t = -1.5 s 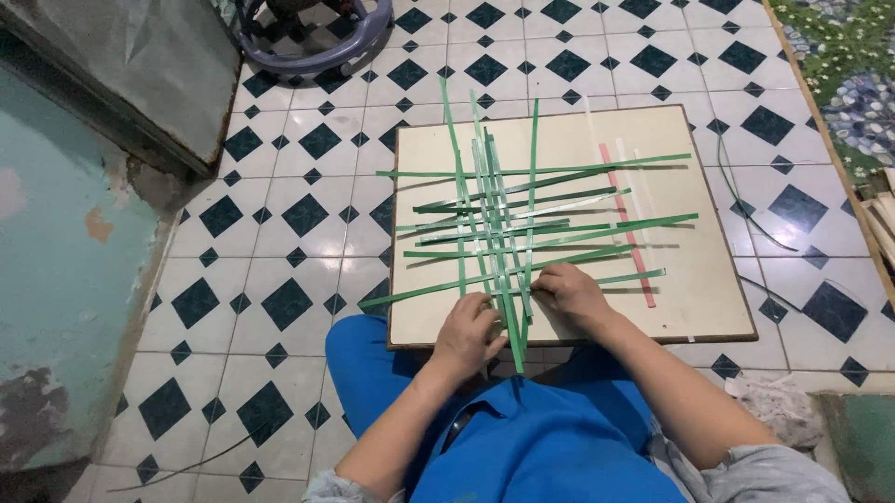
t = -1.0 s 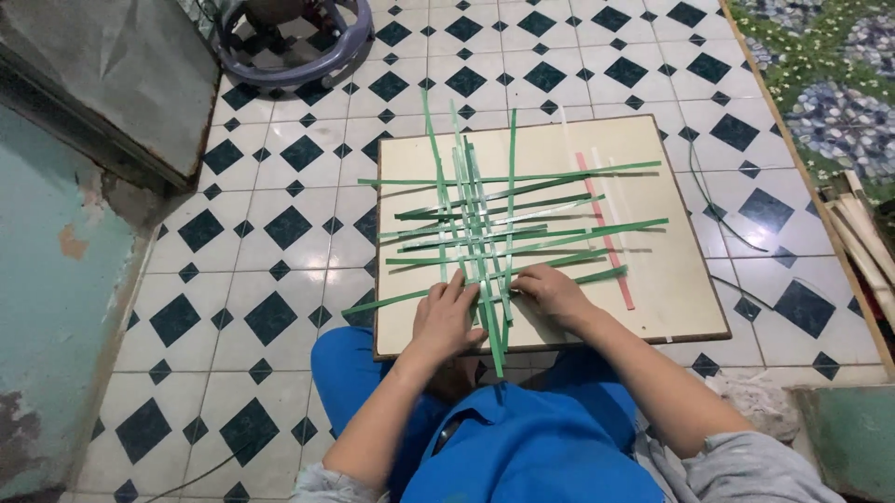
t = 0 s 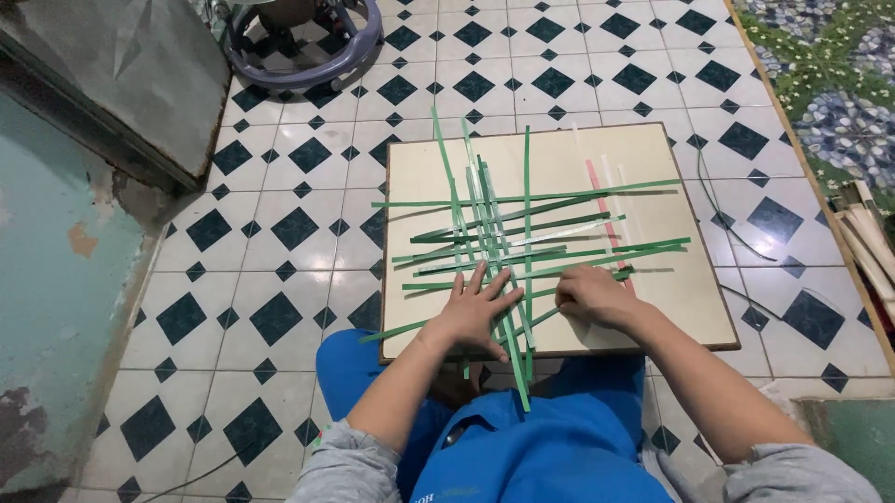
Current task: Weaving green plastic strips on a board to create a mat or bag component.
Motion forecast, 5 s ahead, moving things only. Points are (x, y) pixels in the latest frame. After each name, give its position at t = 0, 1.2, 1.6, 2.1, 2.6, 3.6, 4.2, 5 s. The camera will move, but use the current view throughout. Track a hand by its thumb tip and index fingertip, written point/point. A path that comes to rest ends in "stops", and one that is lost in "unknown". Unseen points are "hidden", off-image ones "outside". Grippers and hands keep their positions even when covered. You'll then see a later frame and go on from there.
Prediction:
green plastic strip: (527, 235) (527, 235) (527, 235) (532, 242) (526, 250) (523, 260) stops
right hand: (562, 311)/(566, 305) (566, 315)/(564, 305) (552, 315)/(552, 310) (522, 370)/(514, 379) (547, 376)/(549, 395) (519, 225)/(521, 231) (542, 293)/(537, 277) (521, 238)/(517, 227)

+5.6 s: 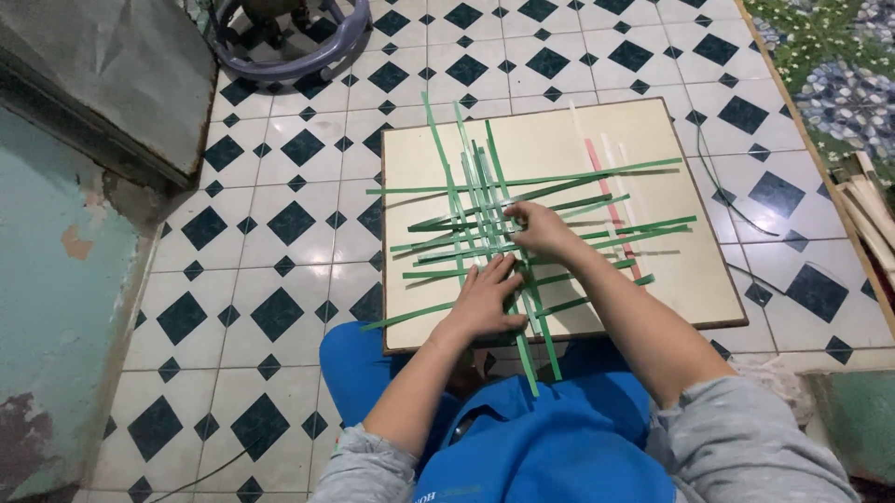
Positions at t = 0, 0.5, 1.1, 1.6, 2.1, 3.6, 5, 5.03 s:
left hand: (527, 319)/(527, 278) (512, 334)/(502, 279) (496, 319)/(500, 279) (500, 348)/(499, 302) (502, 347)/(502, 290) stops
right hand: (510, 241)/(501, 217) (561, 320)/(558, 307) (545, 311)/(545, 303) (542, 309)/(544, 302) (544, 310)/(546, 303) (521, 326)/(508, 312) (551, 306)/(548, 302) (552, 306)/(549, 302)

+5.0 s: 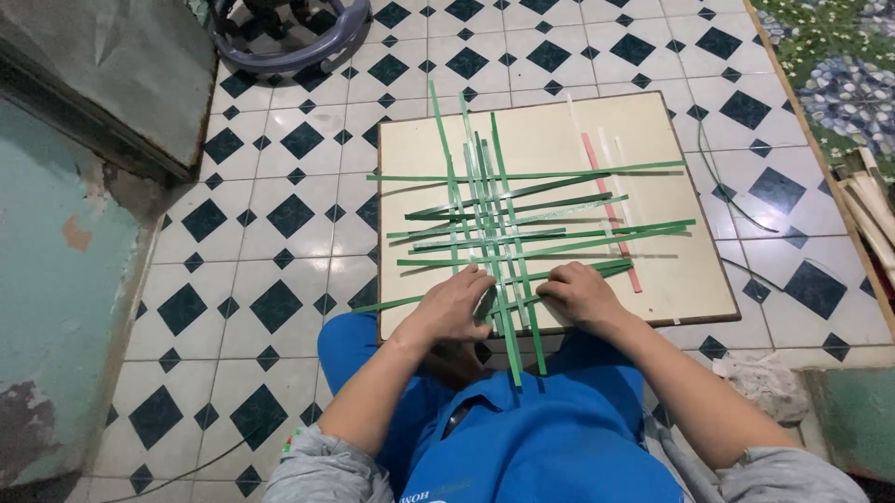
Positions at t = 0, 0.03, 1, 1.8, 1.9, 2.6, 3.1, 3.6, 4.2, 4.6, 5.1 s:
short green plastic strip: (543, 298) (543, 297) (550, 296) (535, 290) (535, 289) (532, 285) (536, 310) (541, 310) (541, 309) (539, 303) (525, 305)
left hand: (489, 335)/(494, 283) (488, 334)/(494, 283) (485, 328)/(491, 286) (479, 301)/(490, 282) (476, 295)/(489, 282) (463, 318)/(446, 314) (481, 348)/(468, 345) (485, 342)/(468, 340) (498, 300)/(495, 249) (508, 200)/(489, 171) (518, 216)/(491, 183)
right hand: (545, 296)/(542, 292) (545, 296)/(542, 292) (549, 298)/(543, 296) (530, 296)/(529, 287) (530, 292)/(528, 279) (517, 295)/(495, 278) (492, 299)/(486, 288) (488, 300)/(482, 290) (491, 302)/(483, 289) (560, 318)/(548, 299) (545, 306)/(536, 300)

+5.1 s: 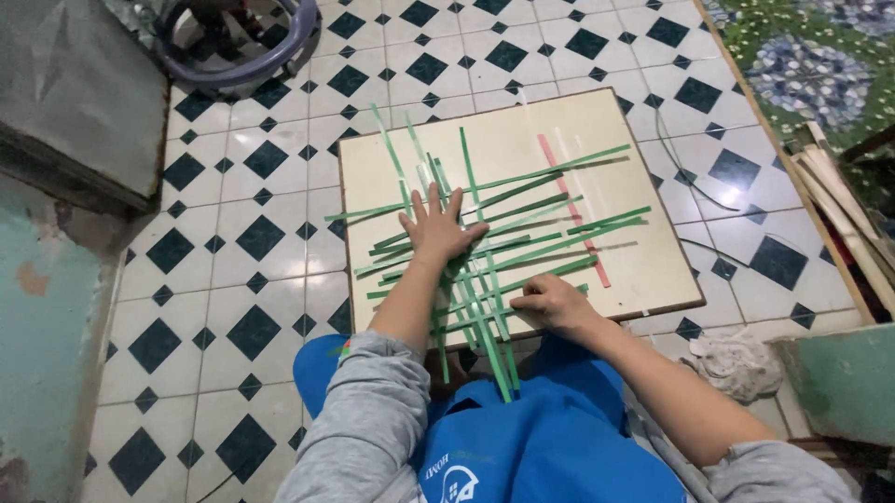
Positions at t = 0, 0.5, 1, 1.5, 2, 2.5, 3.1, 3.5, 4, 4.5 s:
left hand: (488, 224)/(459, 192) (489, 222)/(458, 192) (488, 223)/(458, 192) (484, 225)/(459, 194) (430, 355)/(424, 338) (431, 335)/(439, 268) (440, 320)/(449, 252) (441, 314)/(451, 249) (438, 291)/(450, 249) (465, 293)/(458, 236)
right hand: (524, 309)/(514, 305) (511, 297)/(509, 290) (508, 303)/(513, 298) (503, 303)/(508, 300) (513, 307)/(507, 296) (505, 290)/(480, 251) (511, 280)/(486, 235) (509, 285)/(490, 246) (510, 277)/(495, 249) (502, 285)/(485, 247)

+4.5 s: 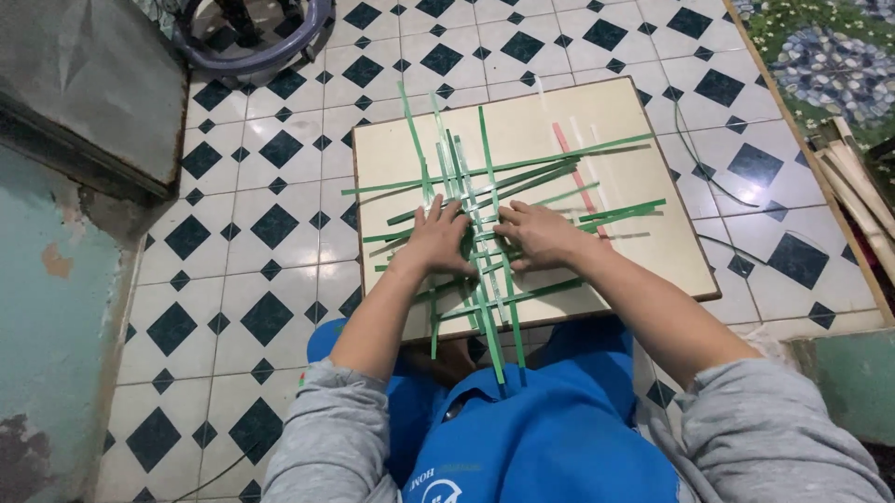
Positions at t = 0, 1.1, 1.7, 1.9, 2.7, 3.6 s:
short green plastic strip: (506, 300) (510, 300) (508, 280) (506, 281) (508, 283) (516, 292)
left hand: (476, 278)/(470, 222) (500, 278)/(494, 221) (500, 277)/(495, 221) (500, 277)/(495, 221) (484, 191)/(475, 169) (484, 209)/(475, 182)
right hand: (513, 271)/(496, 234) (522, 297)/(521, 286) (508, 282)/(518, 277) (507, 283)/(516, 275) (469, 319)/(474, 311) (473, 287)/(477, 292)

